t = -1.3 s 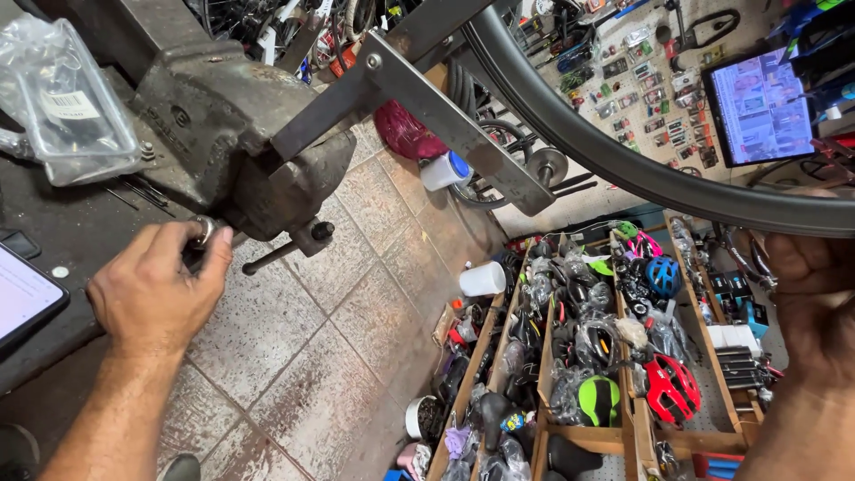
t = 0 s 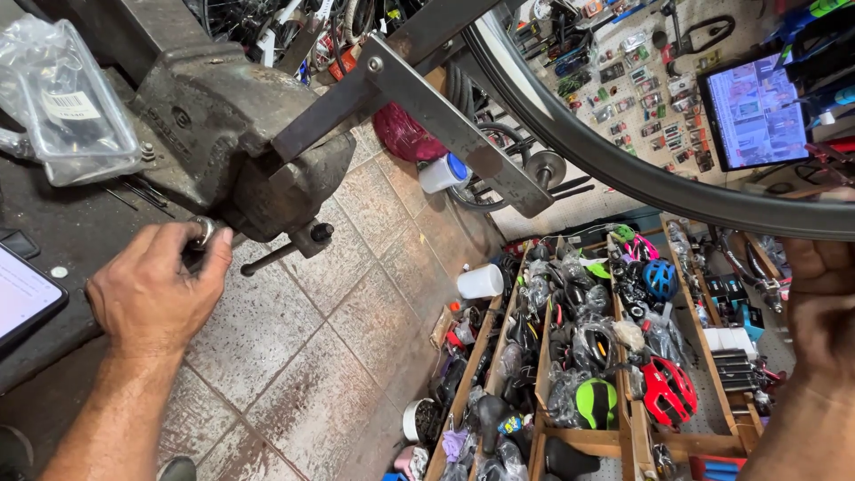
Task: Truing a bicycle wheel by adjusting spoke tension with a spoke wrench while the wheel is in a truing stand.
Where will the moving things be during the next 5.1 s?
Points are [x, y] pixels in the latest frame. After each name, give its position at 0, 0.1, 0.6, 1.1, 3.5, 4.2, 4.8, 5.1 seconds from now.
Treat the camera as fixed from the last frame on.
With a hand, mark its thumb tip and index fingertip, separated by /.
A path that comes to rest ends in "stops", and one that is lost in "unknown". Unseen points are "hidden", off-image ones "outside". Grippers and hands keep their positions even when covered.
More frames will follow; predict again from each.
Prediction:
black spoked bicycle wheel: [628, 171] [629, 171] [629, 171] [630, 172] hidden outside outside outside
round metal spoke wrench: [200, 234] [200, 234] [200, 234] [201, 236] [190, 238] outside outside outside
left hand: [226, 232]/[195, 231] [225, 232]/[196, 231] [227, 233]/[196, 230] [227, 234]/[196, 231] [214, 234]/[186, 235] outside outside outside
right hand: outside/[851, 197] outside/[845, 197] outside/[831, 187] outside unknown

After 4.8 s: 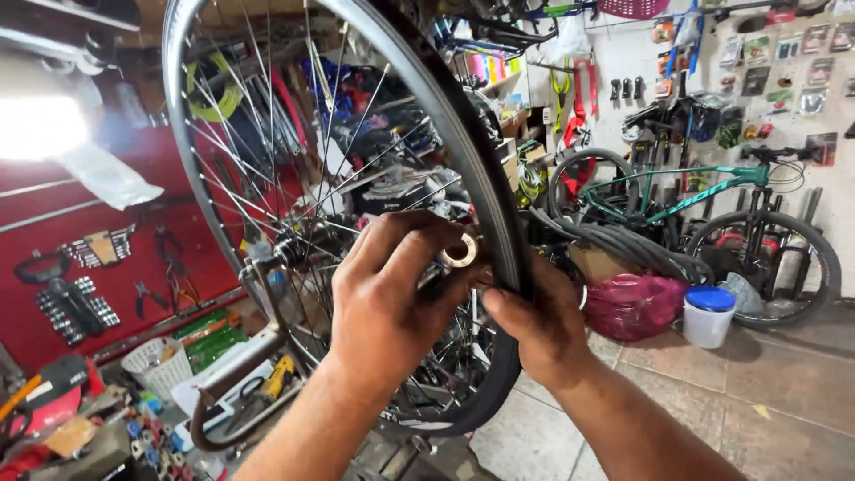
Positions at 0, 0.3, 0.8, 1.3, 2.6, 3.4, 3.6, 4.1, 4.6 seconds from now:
round metal spoke wrench: [458, 250] [461, 242] [466, 228] [402, 202] [458, 242] [440, 217] [437, 213] [456, 200] [426, 190]
left hand: [485, 260]/[458, 244] [477, 250]/[470, 228] [460, 222]/[467, 217] [426, 225]/[404, 218] [466, 238]/[466, 232] [445, 212]/[460, 189] [438, 222]/[441, 182] [453, 179]/[469, 170] [411, 204]/[434, 186]
right hand: [493, 295]/[477, 252] [491, 288]/[486, 222] [482, 277]/[485, 234] [485, 286]/[458, 216] [477, 266]/[485, 237] [479, 277]/[474, 158] [474, 276]/[455, 170] [502, 251]/[476, 219] [443, 226]/[428, 166]

